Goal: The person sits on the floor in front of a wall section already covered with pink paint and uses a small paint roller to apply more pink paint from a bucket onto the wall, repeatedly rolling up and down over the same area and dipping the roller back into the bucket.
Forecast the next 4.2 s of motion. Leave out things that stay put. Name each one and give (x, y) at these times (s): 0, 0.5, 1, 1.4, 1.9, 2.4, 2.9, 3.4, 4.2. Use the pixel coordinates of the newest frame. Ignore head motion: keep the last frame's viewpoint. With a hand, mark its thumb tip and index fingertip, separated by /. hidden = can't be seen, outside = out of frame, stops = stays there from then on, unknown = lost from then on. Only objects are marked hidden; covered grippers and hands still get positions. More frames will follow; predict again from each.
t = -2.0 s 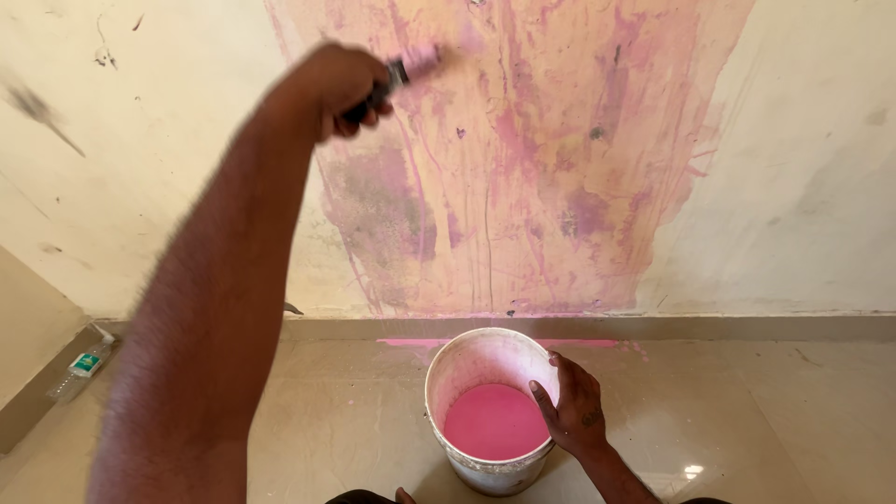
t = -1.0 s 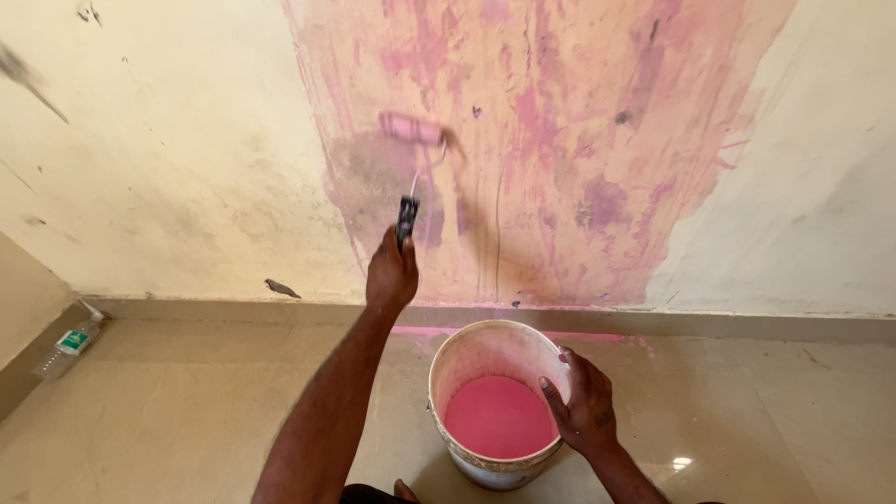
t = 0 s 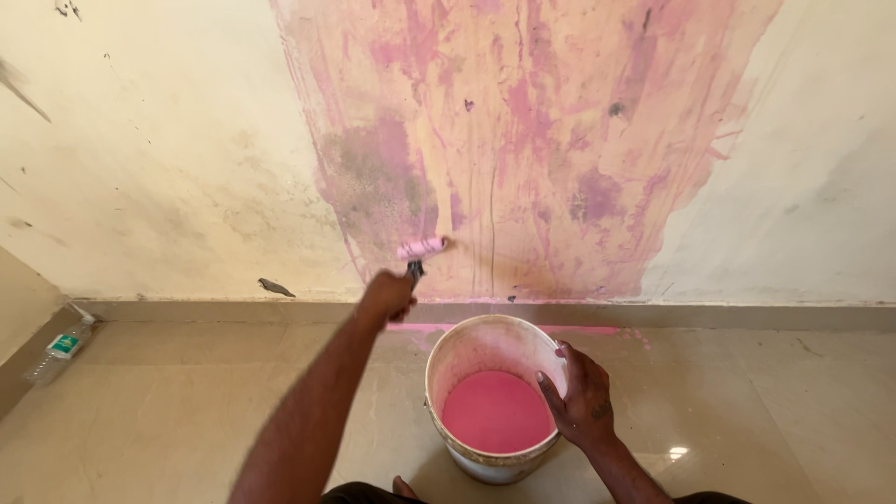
small paint roller with black handle: (417, 263) (398, 125) (405, 28) (414, 171) (390, 269) (404, 258) (560, 243) (552, 242) (348, 264)
left hand: (413, 273)/(411, 295) (377, 131)/(389, 145) (400, 86)/(398, 101) (414, 223)/(406, 216) (383, 310)/(376, 312) (383, 291)/(372, 273) (524, 269)/(518, 255) (517, 271)/(510, 253) (325, 300)/(310, 297)

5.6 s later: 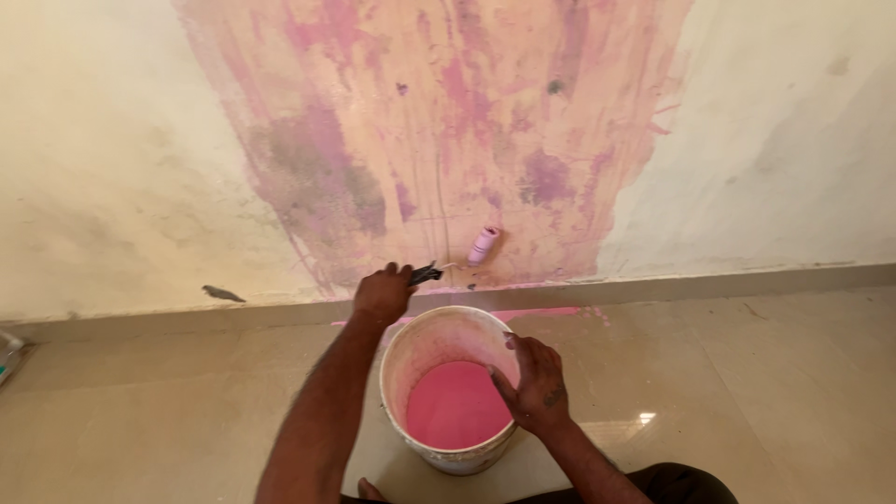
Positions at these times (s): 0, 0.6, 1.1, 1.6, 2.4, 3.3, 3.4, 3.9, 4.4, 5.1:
small paint roller with black handle: (448, 266) (307, 252) (328, 121) outside hidden (346, 187) (348, 216) (350, 300) (350, 322) (344, 280)
left hand: (414, 289)/(406, 277) (285, 292)/(272, 291) (323, 176)/(321, 199) outside outside (348, 232)/(353, 247) (350, 257)/(357, 270) (351, 324)/(356, 342) (356, 335)/(360, 356) (332, 267)/(345, 274)

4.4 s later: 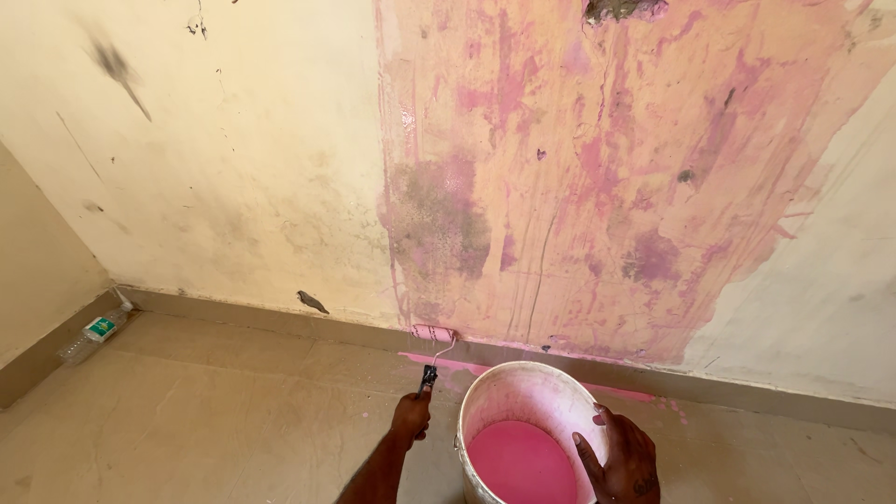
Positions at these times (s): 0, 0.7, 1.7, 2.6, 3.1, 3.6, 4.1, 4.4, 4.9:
small paint roller with black handle: (431, 361) (437, 319) (415, 145) (419, 154) (427, 232) (435, 303) (437, 336) (440, 350) (460, 334)
left hand: (436, 375)/(434, 398) (429, 304)/(438, 313) (387, 110)/(405, 131) (404, 218)/(401, 199) (422, 282)/(433, 292) (437, 333)/(444, 343) (437, 358)/(445, 373) (439, 367)/(446, 386) (449, 368)/(458, 384)

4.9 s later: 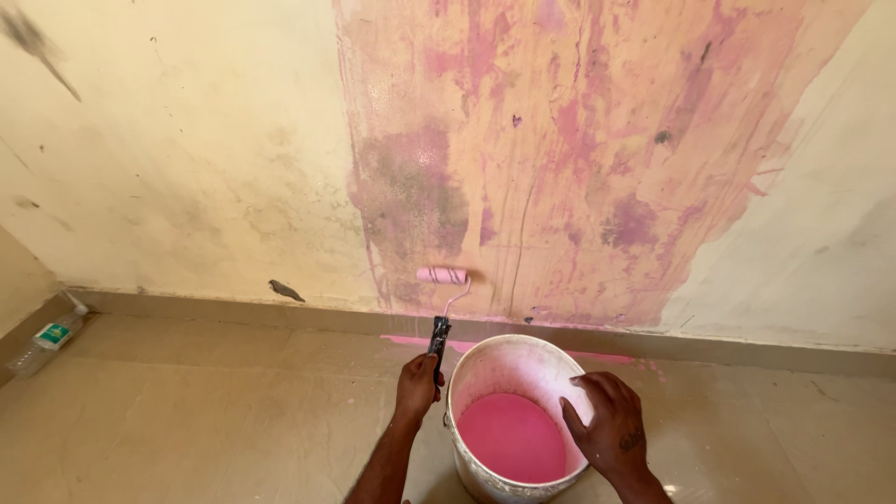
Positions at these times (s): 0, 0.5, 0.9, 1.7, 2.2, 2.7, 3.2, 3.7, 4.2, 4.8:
small paint roller with black handle: (444, 315) (460, 299) (500, 297) (560, 192) (608, 222) (639, 357) (584, 352) (527, 333) (477, 333) (396, 338)
left hand: (435, 349)/(445, 365) (452, 362)/(460, 348) (481, 375)/(489, 360) (451, 357)/(447, 353) (450, 359)/(447, 356) (459, 366)/(463, 374) (479, 403)/(473, 386) (488, 414)/(474, 391) (492, 416)/(473, 394) (494, 421)/(461, 388)
right hand: (564, 402)/(576, 382) (471, 340)/(471, 348) (492, 333)/(492, 344) (591, 231)/(607, 238) (638, 266)/(657, 271) (675, 390)/(673, 365) (605, 355)/(594, 352) (537, 330)/(532, 321) (485, 324)/(482, 316) (403, 324)/(398, 321)

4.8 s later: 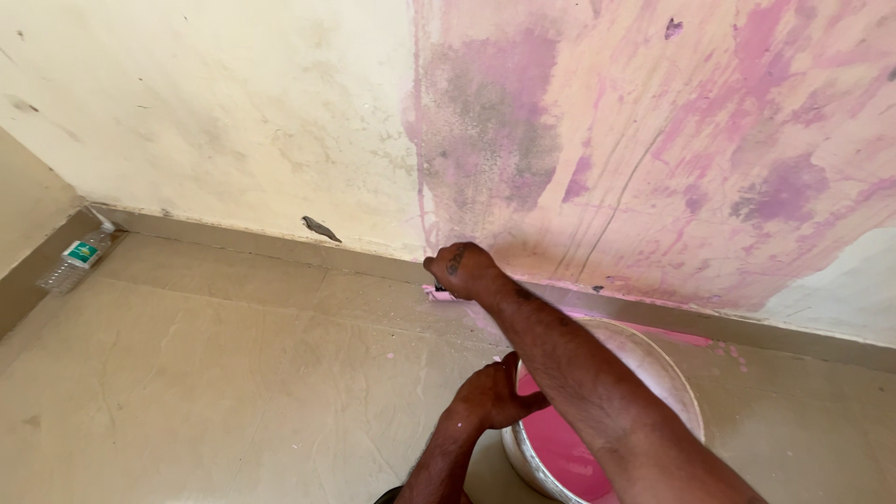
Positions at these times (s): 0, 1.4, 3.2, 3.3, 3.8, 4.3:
small paint roller with black handle: (441, 290) (526, 298) hidden outside (656, 217) (734, 251)
left hand: (552, 404)/(512, 355) (551, 397)/(525, 355) (516, 336)/(496, 352) (516, 336)/(497, 352) (512, 336)/(494, 351) (509, 340)/(490, 354)
right hand: (451, 276)/(444, 271) (550, 292)/(546, 292) unknown

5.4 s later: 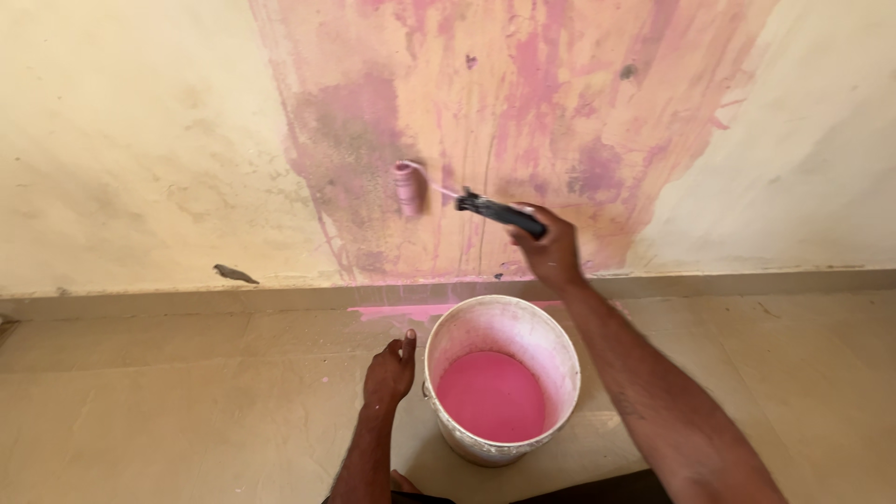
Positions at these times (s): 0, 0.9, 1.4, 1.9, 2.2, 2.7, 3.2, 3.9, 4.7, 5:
small paint roller with black handle: (461, 200) (545, 187) (755, 181) (719, 210) (653, 226) (525, 242) (399, 263) (488, 239) (584, 243) (511, 238)
left hand: (413, 330)/(403, 343) (410, 333)/(399, 345) (405, 335)/(390, 346) (406, 334)/(393, 344) (406, 328)/(395, 338) (405, 321)/(399, 330) (414, 341)/(398, 334) (406, 332)/(396, 336) (466, 357)/(454, 322) (468, 357)/(454, 321)
right hand: (508, 227)/(513, 207) (597, 220)/(605, 201) (814, 219)/(828, 206) (738, 264)/(749, 250) (660, 259)/(675, 232) (482, 264)/(490, 273) (384, 307)/(386, 301) (526, 275)/(517, 265) (615, 288)/(619, 264) (543, 278)/(548, 252)

